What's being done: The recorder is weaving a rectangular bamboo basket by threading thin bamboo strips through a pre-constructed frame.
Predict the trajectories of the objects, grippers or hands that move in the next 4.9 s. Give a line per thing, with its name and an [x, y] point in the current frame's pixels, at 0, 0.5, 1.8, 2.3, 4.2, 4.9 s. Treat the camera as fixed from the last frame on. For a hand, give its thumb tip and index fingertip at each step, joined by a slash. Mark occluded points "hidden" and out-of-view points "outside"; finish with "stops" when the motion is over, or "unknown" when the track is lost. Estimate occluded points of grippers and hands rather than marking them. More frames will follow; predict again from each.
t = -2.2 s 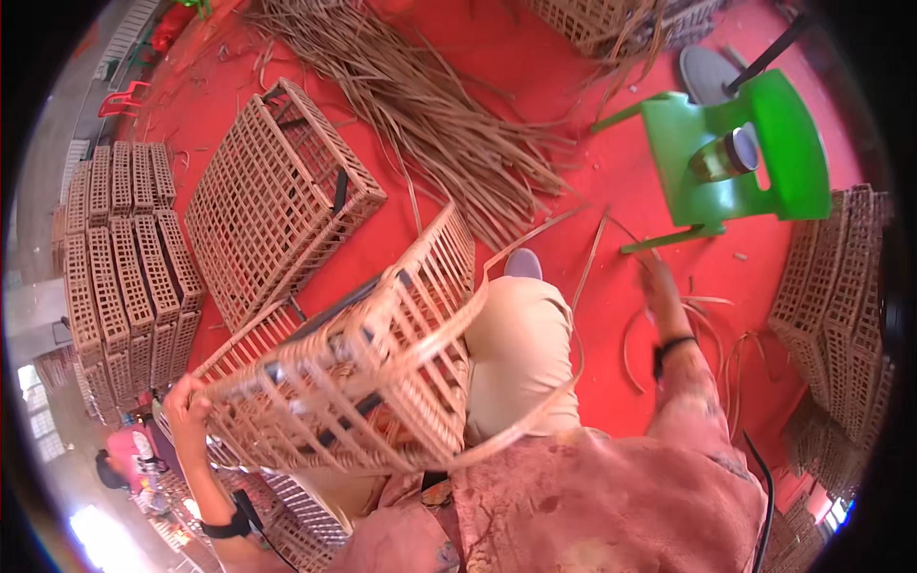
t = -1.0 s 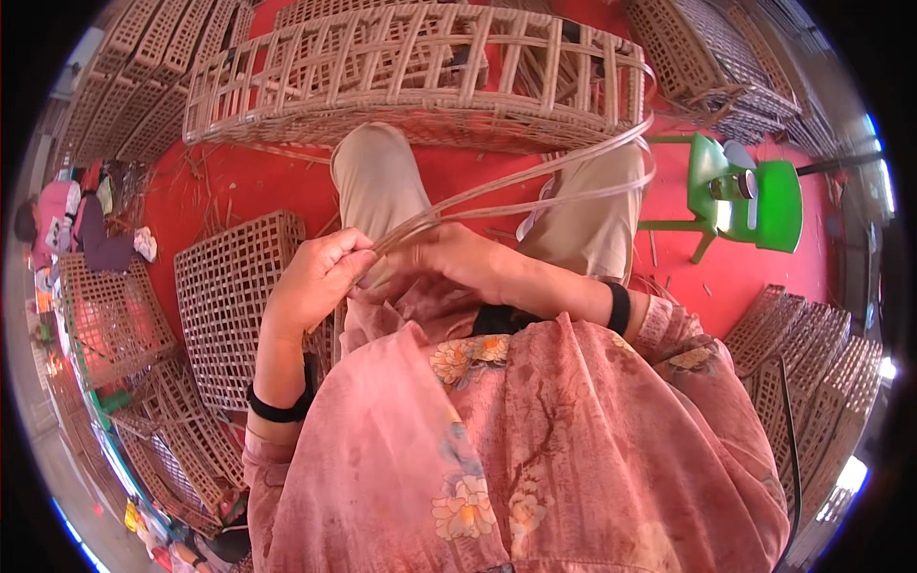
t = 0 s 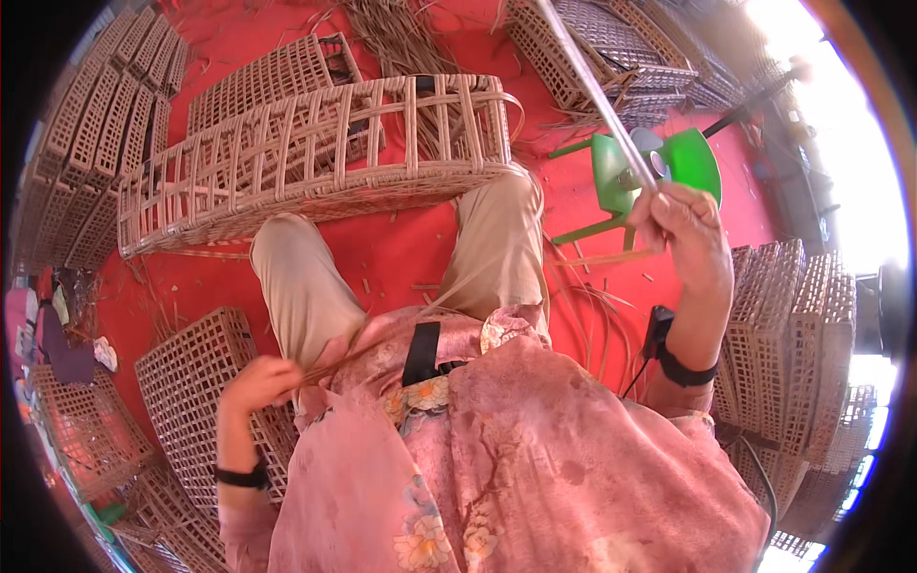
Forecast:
thin bamboo weaving strip: [609, 115] [480, 171] [526, 133] [513, 134] [519, 141] [517, 142]
thin bamboo weaving strip: [394, 332] [427, 333] stops
left hand: [293, 386]/[289, 393] [176, 334]/[158, 306] [470, 140]/[470, 127] [473, 127]/[473, 110] [379, 152]/[387, 144] [313, 162]/[313, 147]
right hand: [651, 200]/[623, 206] [554, 175]/[543, 179] [544, 144]/[547, 148] [535, 150]/[529, 147] [538, 142]/[533, 148] [537, 145]/[538, 153]

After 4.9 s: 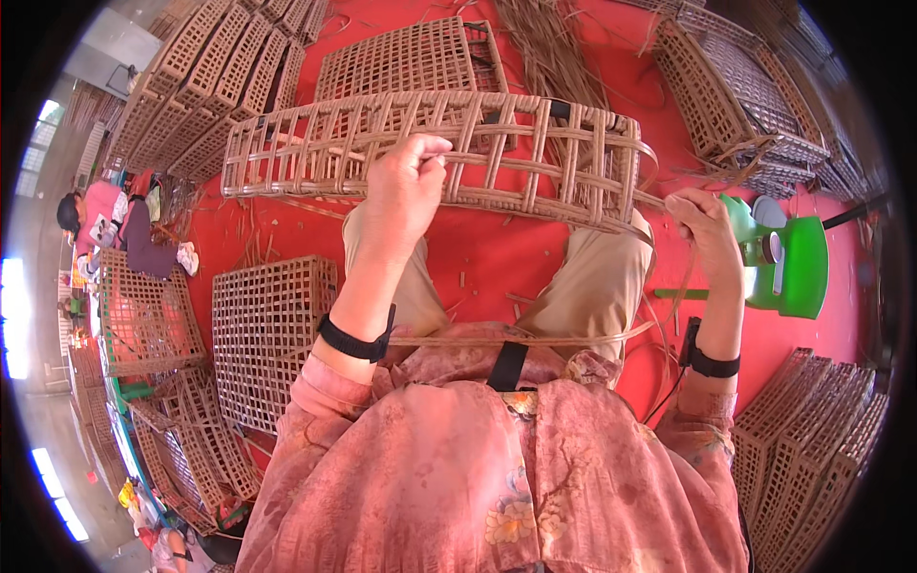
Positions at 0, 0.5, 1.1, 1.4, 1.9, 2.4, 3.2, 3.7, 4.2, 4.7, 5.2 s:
rectangular woven basket frame: [437, 150] [430, 159] [417, 161] [417, 166] [402, 154] [402, 154] [402, 154] [388, 152] [374, 154] stops
thin bamboo weaving strip: [645, 198] [533, 166] [374, 151] [206, 172] [434, 186] [446, 183] [408, 177] [397, 166] [364, 169] [357, 168] [350, 158]
left hand: [436, 159]/[439, 144] [439, 157]/[441, 151] [329, 139]/[329, 132] [112, 205]/[107, 208] [377, 155]/[380, 147] [370, 170]/[376, 147] [347, 165]/[347, 159] [333, 166]/[329, 150] [307, 155]/[300, 151] [303, 161]/[287, 153] [297, 168]/[299, 150]
right hand: [664, 203]/[663, 211] [645, 193]/[644, 201] [649, 168]/[651, 157] [356, 144]/[357, 121] [481, 232]/[485, 238] [498, 204]/[498, 210] [448, 176]/[456, 186] [432, 166]/[444, 169] [421, 171]/[431, 177] [403, 164]/[415, 166] [405, 163]/[419, 167]

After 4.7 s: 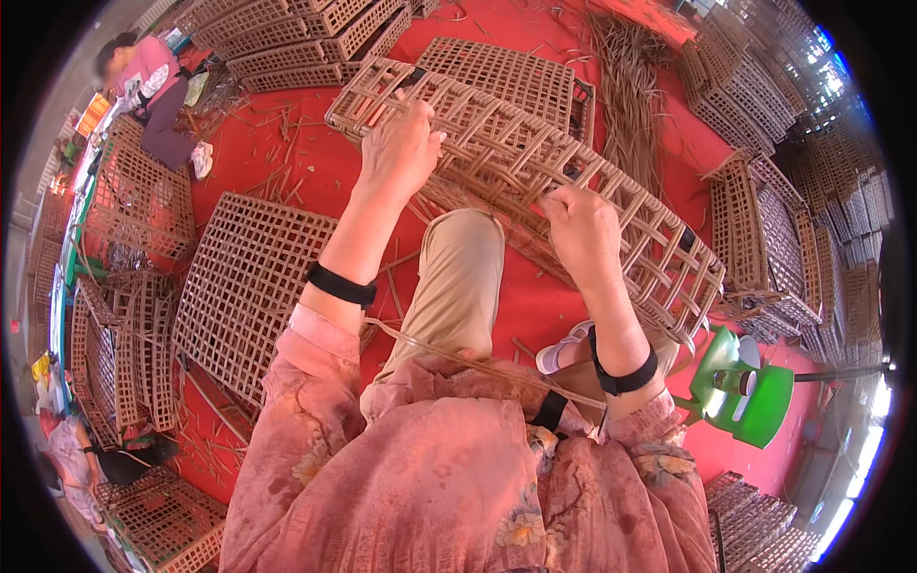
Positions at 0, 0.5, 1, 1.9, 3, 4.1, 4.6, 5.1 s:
rectangular woven basket frame: [523, 172] [521, 174] [517, 169] [458, 170] [499, 170] [489, 162] [482, 155] [448, 150]
thin bamboo weaving strip: [494, 175] [488, 161] [479, 158] [342, 55] [392, 124] [391, 112] [388, 114] [316, 96]
left hand: [435, 133]/[423, 115] [421, 136]/[430, 120] [418, 117]/[421, 107] [292, 47]/[292, 36] [363, 107]/[368, 104] [353, 107]/[360, 92] [357, 107]/[357, 104] [247, 78]/[247, 79]
right hand: [547, 199]/[550, 205] [548, 199]/[551, 207] [559, 213]/[569, 180] [374, 77]/[383, 94] [427, 138]/[439, 147] [429, 133]/[437, 138] [420, 137]/[430, 135] [404, 174]/[418, 112]

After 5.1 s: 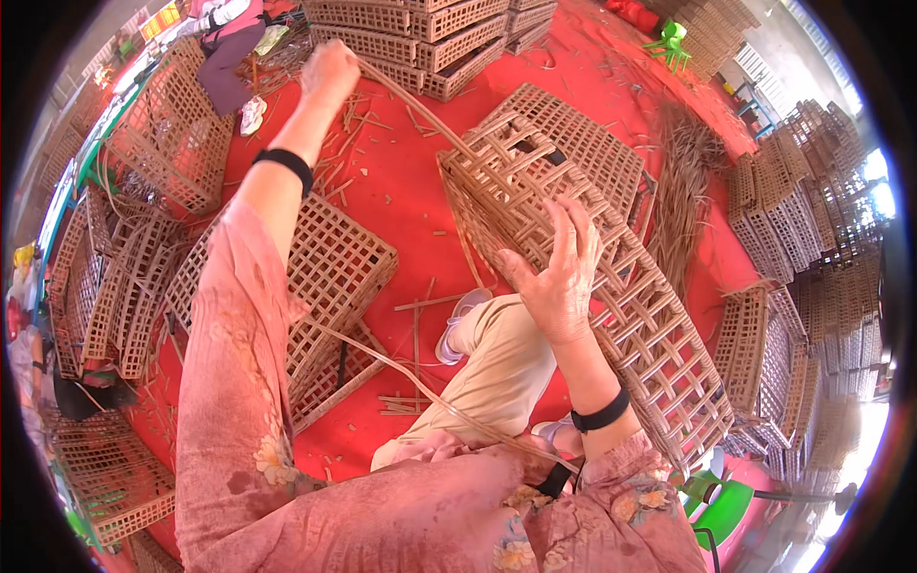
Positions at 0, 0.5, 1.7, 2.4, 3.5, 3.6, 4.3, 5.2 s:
rectangular woven basket frame: [595, 279] [589, 268] [660, 341] [664, 309] [631, 290] [633, 292] [618, 295] [599, 359]
thin bamboo weaving strip: [415, 107] [379, 121] [665, 231] [608, 259] [474, 286] [474, 286] hidden hidden
thin bamboo weaving strip: [444, 407] [444, 407] [444, 407] [444, 407] [488, 427] [490, 429] [618, 420] [647, 494]
left hand: [349, 56]/[348, 56] [469, 143]/[465, 138] [746, 238]/[712, 226] [468, 260]/[453, 261] [441, 354]/[443, 341] [447, 373]/[449, 354] [572, 413]/[561, 401] [527, 372]/[537, 342]
right hand: [509, 254]/[552, 201] [515, 252]/[513, 225] [714, 281]/[742, 256] [788, 345]/[813, 347] [475, 242]/[485, 214] [485, 248]/[499, 217] [643, 291]/[640, 257] [539, 396]/[547, 384]

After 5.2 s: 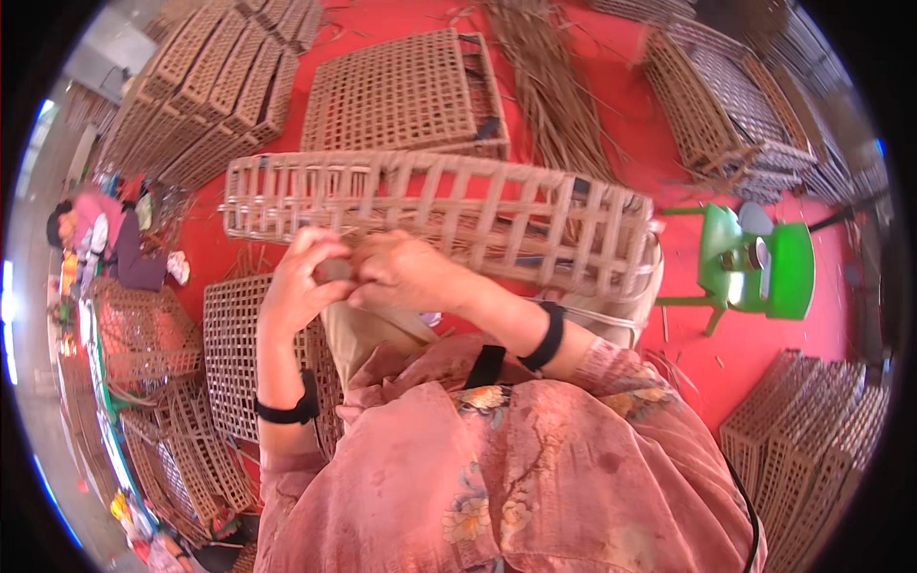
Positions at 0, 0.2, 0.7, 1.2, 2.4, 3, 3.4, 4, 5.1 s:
thin bamboo weaving strip: [587, 312] [341, 299] [533, 207] [585, 314] [649, 205] [659, 230] [636, 245] [637, 244] [630, 232]
left hand: [352, 283]/[345, 256] [318, 306]/[306, 301] [377, 260]/[376, 263] [540, 299]/[527, 294] [582, 212]/[591, 186] [590, 236]/[586, 222] [604, 249]/[606, 229] [610, 237]/[617, 210] [607, 230]/[611, 208]
right hand: [358, 296]/[370, 280] [356, 310]/[369, 295] [712, 284]/[710, 269] [634, 347]/[635, 336] [662, 268]/[663, 260] [684, 262]/[686, 267] [661, 269]/[666, 274] [651, 265]/[653, 261] [639, 237]/[640, 238]

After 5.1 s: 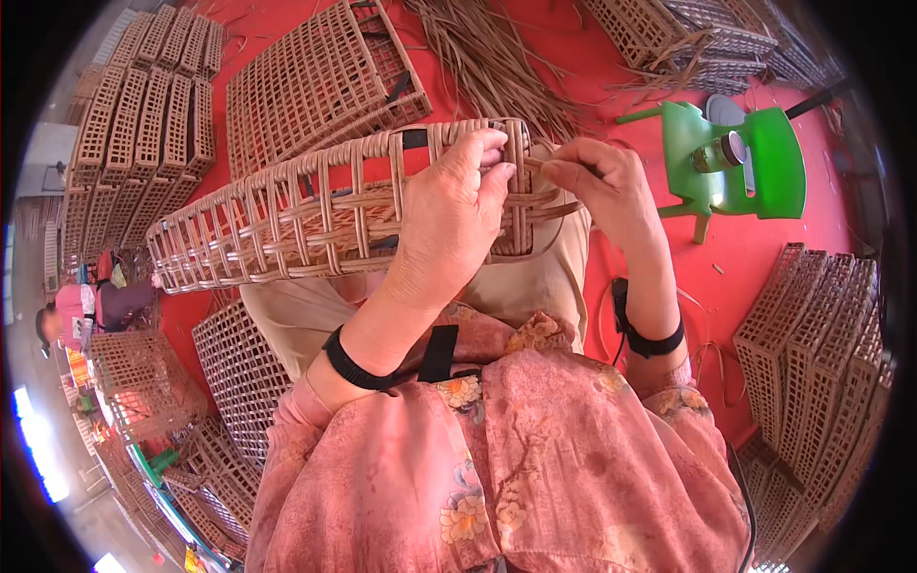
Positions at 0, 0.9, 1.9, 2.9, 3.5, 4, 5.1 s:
rectangular woven basket frame: [341, 208] [333, 213] [324, 219] [333, 218] [332, 219] [321, 221] [329, 218]
thin bamboo weaving strip: [533, 163] [555, 159] [530, 156] [550, 159] [533, 158] [559, 158] [545, 161]
left hand: [503, 169]/[500, 141] [451, 167]/[454, 160] [407, 166]/[402, 150] [312, 181]/[307, 174] [275, 199]/[279, 188] [324, 182]/[321, 176] [253, 199]/[255, 194]
right hand: [548, 165]/[553, 165] [586, 164]/[586, 162] [557, 161]/[559, 162] [586, 156]/[589, 159] [562, 151]/[567, 154] [597, 150]/[598, 156] [591, 156]/[594, 158]

